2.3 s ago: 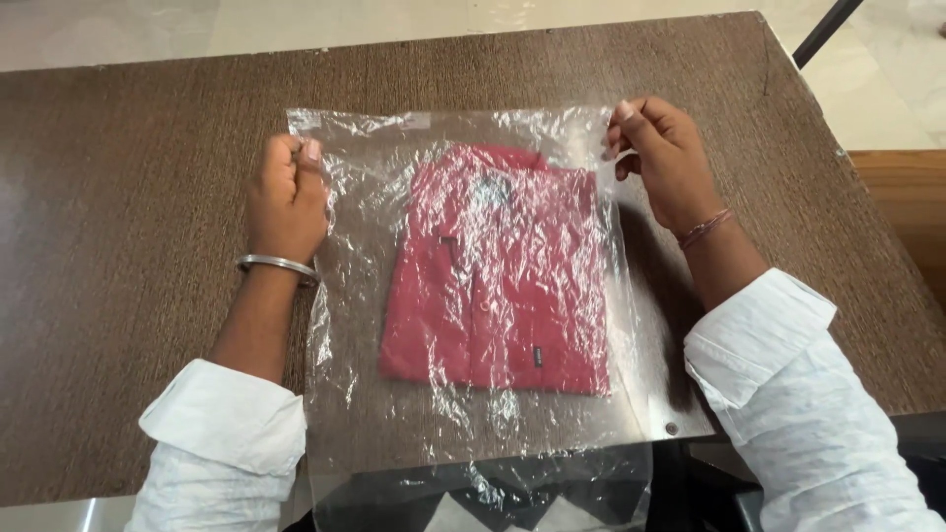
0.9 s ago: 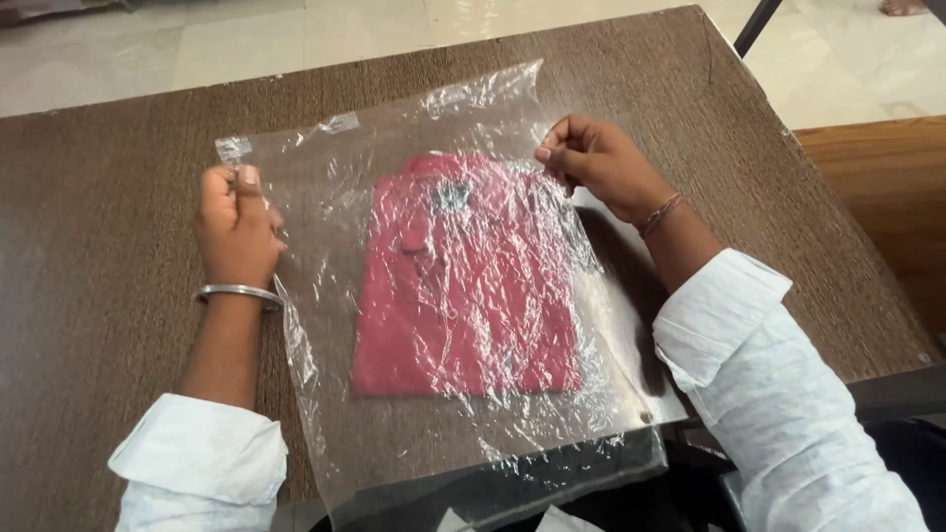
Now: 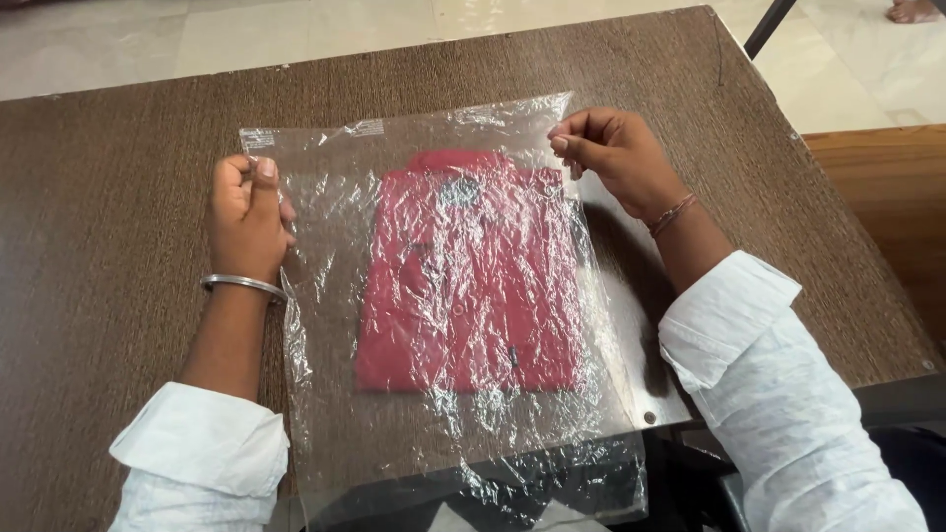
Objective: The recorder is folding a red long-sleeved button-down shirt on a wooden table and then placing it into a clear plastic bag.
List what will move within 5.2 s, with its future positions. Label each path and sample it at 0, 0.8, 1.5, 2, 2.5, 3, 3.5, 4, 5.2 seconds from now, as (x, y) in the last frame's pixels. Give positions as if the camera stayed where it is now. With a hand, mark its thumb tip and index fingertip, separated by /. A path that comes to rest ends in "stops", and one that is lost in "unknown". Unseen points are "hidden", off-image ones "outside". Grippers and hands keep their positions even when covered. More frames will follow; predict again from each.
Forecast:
clear plastic bag: (446, 313) (440, 318) (444, 314) (449, 316) (464, 323) (486, 339) (481, 296) (456, 224) (477, 102)
left hand: (270, 162)/(270, 171) (268, 164)/(265, 170) (271, 164)/(269, 171) (274, 161)/(273, 170) (268, 162)/(278, 177) (289, 171)/(293, 185) (249, 160)/(252, 171) (308, 184)/(320, 191) (261, 166)/(261, 157)
right hand: (558, 143)/(553, 141) (566, 136)/(561, 141) (563, 136)/(560, 135) (571, 121)/(560, 126) (565, 116)/(560, 118) (567, 115)/(557, 126) (548, 149)/(547, 162) (566, 105)/(563, 114) (601, 74)/(586, 89)

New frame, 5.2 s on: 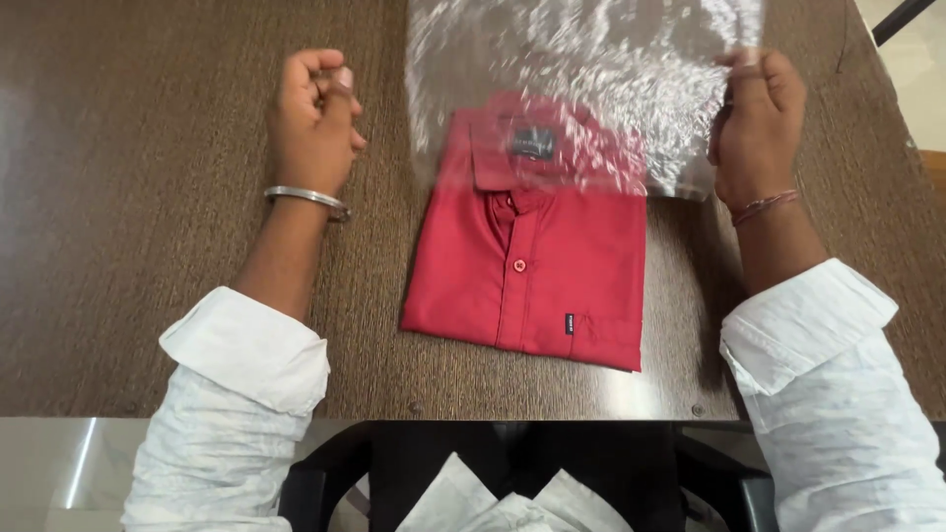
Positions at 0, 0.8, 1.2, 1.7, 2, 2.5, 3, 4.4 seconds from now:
clear plastic bag: (584, 66) (418, 71) (395, 86) (289, 93) (339, 106) (450, 128) (438, 155) (438, 155)
red button-down shirt: (532, 236) (532, 236) (532, 236) (594, 163) (694, 91) (770, 139) (761, 288) (741, 358)
left hand: (348, 84)/(349, 74) (444, 143)/(445, 95) (310, 87)/(268, 72) (223, 110)/(183, 107) (262, 125)/(221, 115) (358, 155)/(302, 102) (479, 237)/(481, 184) (608, 512)/(625, 467)
right hand: (733, 64)/(710, 77) (535, 248)/(523, 192) (506, 315)/(486, 242) (568, 269)/(513, 240) (700, 187)/(649, 147) (763, 267)/(716, 225) (762, 444)/(725, 382) (814, 474)/(863, 420)

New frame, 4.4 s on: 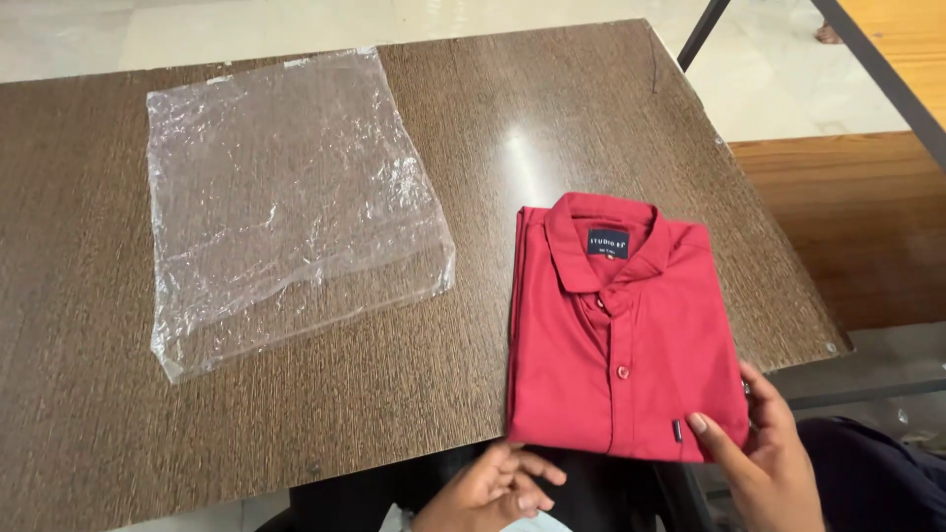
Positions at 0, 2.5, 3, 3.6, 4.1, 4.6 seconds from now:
red button-down shirt: (624, 332) (579, 377) (538, 375) (524, 372) (464, 355) (423, 271)
left hand: (534, 507)/(548, 460) (532, 473)/(480, 355) (448, 459)/(435, 337) (519, 477)/(495, 355) (442, 383)/(465, 284) (378, 124)/(364, 49)
right hand: (699, 422)/(730, 364) outside/(637, 478) (639, 347)/(600, 313) (538, 403)/(570, 285) (468, 371)/(494, 210) (435, 260)/(385, 140)

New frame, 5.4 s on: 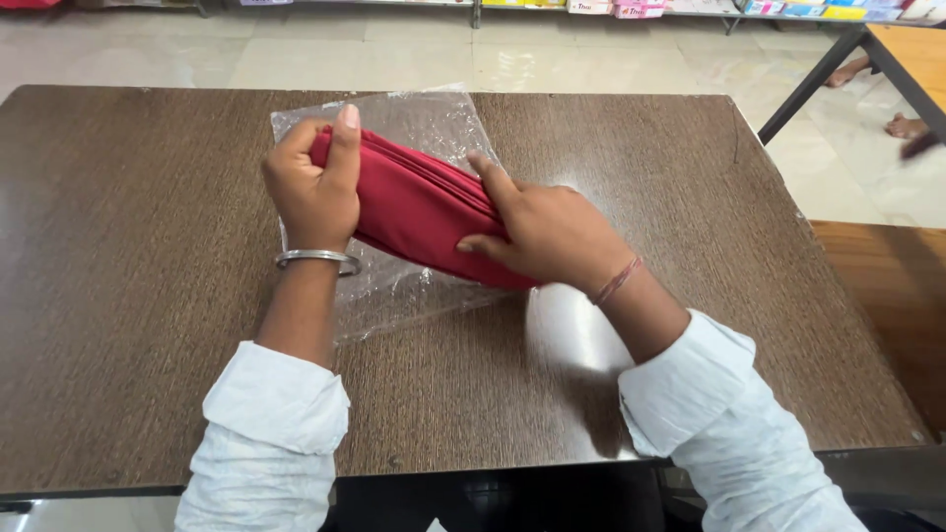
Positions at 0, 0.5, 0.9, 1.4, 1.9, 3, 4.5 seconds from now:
clear plastic bag: (402, 219) (402, 219) (402, 219) (417, 205) (388, 194) (358, 186) (330, 173)
red button-down shirt: (429, 207) (421, 212) (423, 218) (591, 110) (664, 102) (622, 109) (520, 125)
left hand: (356, 113)/(351, 158) (331, 123)/(338, 127) (330, 130)/(338, 140) (442, 258)/(429, 221) (414, 246)/(413, 219) (394, 213)/(389, 203) (353, 176)/(346, 176)
right hand: (464, 246)/(474, 157) (474, 217)/(483, 185) (467, 220)/(485, 212) (617, 123)/(614, 123) (682, 125)/(665, 113) (652, 129)/(628, 126) (561, 155)/(577, 167)

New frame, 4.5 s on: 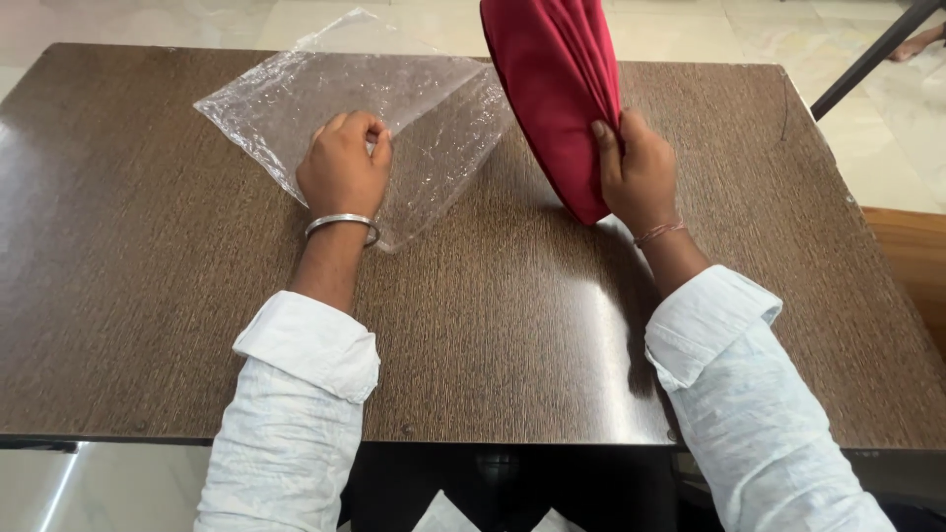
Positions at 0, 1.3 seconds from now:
clear plastic bag: (362, 126) (391, 74)
red button-down shirt: (559, 89) (484, 146)
left hand: (385, 136)/(377, 135) (398, 97)/(390, 99)
right hand: (599, 123)/(616, 136) (542, 170)/(550, 169)

